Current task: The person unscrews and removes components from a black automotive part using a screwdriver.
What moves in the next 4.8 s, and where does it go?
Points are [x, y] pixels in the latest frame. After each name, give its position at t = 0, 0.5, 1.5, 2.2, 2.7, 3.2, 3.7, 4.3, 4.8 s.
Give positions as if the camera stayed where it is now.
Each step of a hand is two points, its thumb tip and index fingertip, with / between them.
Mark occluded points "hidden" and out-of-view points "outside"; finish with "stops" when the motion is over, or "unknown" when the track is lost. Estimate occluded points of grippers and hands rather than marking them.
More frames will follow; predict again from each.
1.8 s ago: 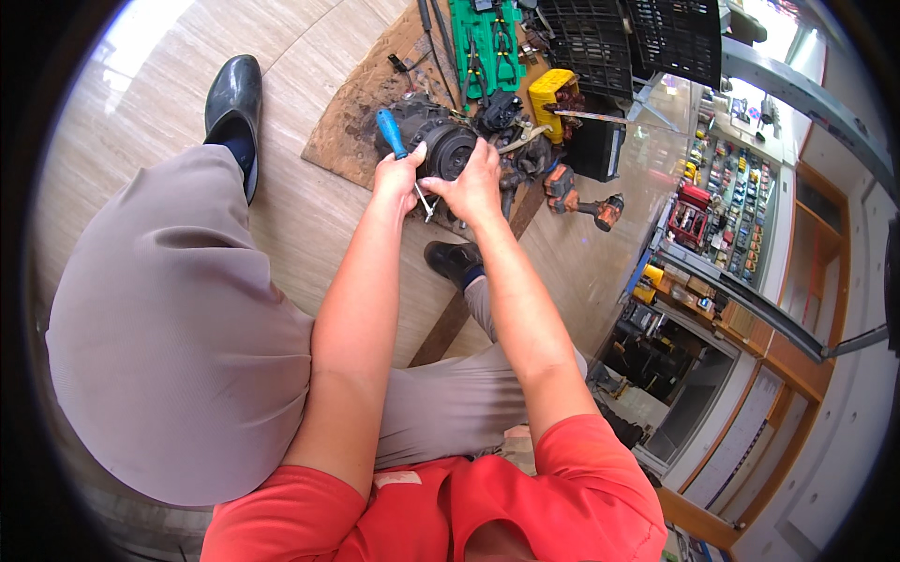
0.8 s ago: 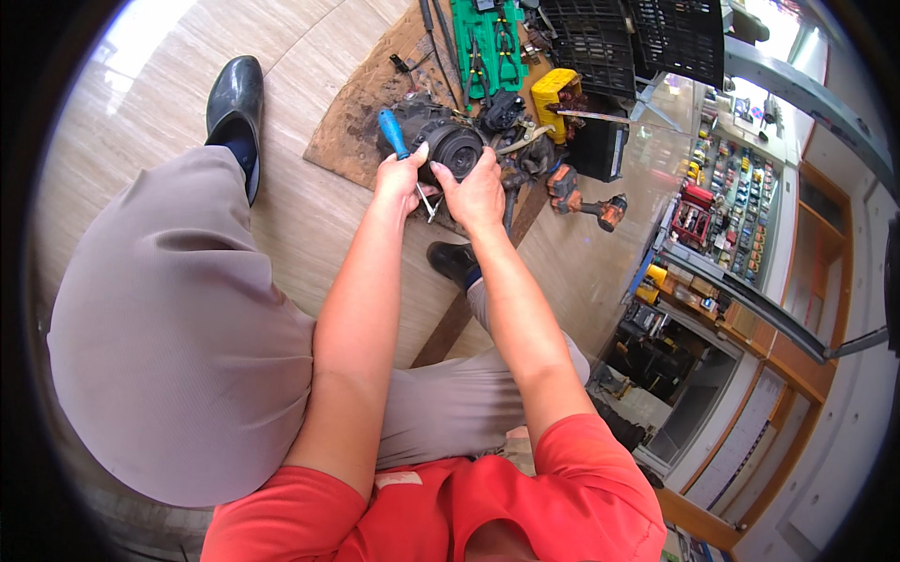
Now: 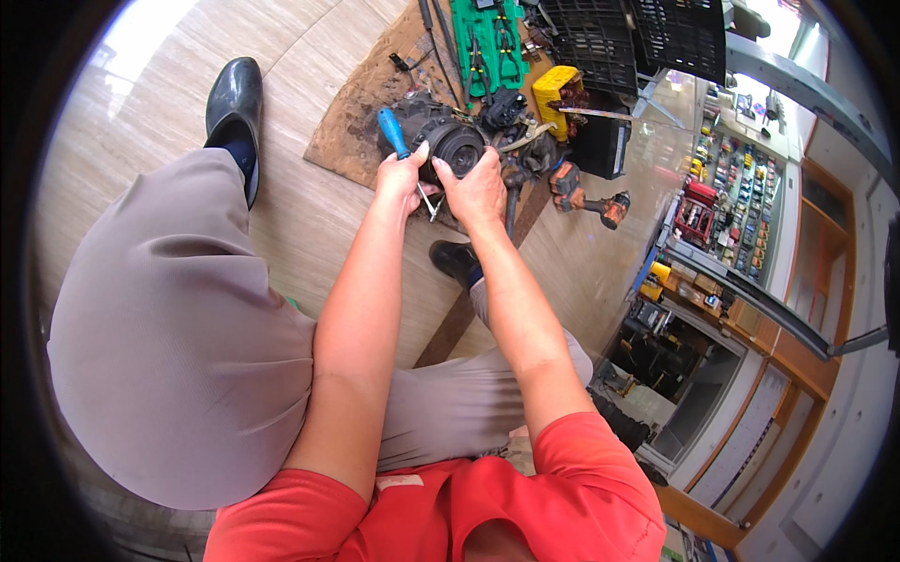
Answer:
blue-handled screwdriver: [402, 152] [399, 153] [644, 318] [640, 337] [640, 322] [635, 309] stops
black automotive compressor with pulley: [439, 140] [439, 145] [511, 209] [432, 138] stops
left hand: [425, 142]/[423, 148] [424, 142]/[424, 147] [506, 227]/[529, 187] [424, 165]/[436, 101] [428, 168]/[441, 109] [429, 166]/[445, 113] [427, 161]/[443, 108] stops
right hand: [437, 163]/[491, 149] [451, 167]/[497, 149] [643, 318]/[635, 303] [648, 322]/[639, 323] [639, 306]/[630, 320] [637, 295]/[628, 300] [638, 299]/[631, 296] [640, 306]/[631, 300] [639, 309]/[632, 301]

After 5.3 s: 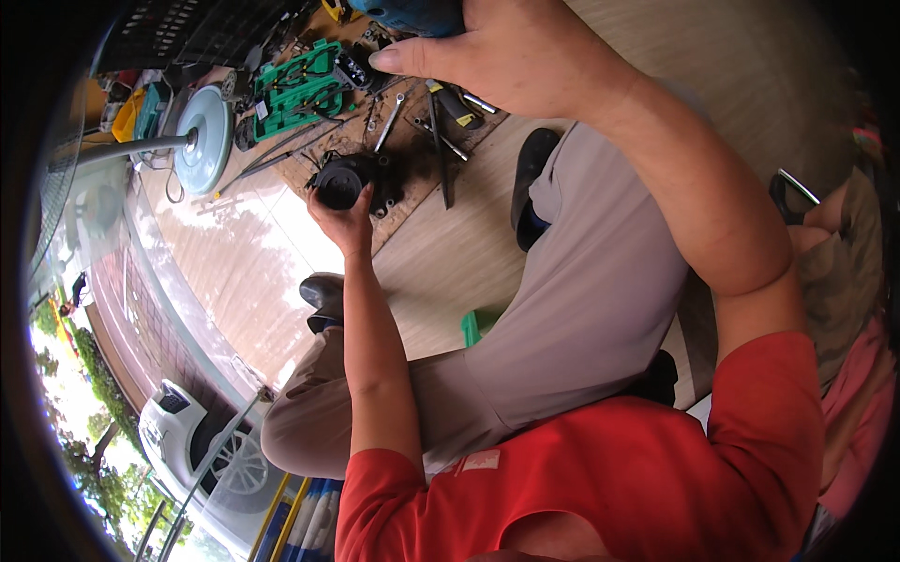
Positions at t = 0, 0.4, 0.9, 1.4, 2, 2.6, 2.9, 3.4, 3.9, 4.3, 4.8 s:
blue-handled screwdriver: [415, 15] [397, 13] [395, 126] [402, 149] stops
left hand: [367, 186]/[315, 186] [368, 188]/[316, 187] [367, 187]/[316, 187] [369, 193]/[317, 191] [365, 195]/[313, 193] [372, 207]/[313, 188] [370, 206]/[319, 185] [367, 200]/[315, 188] [371, 190]/[313, 199] [368, 208]/[313, 190] [364, 202]/[314, 187]
right hand: [384, 55]/[406, 46] [363, 62]/[395, 47] [387, 145]/[409, 130] [380, 158]/[398, 166] stops

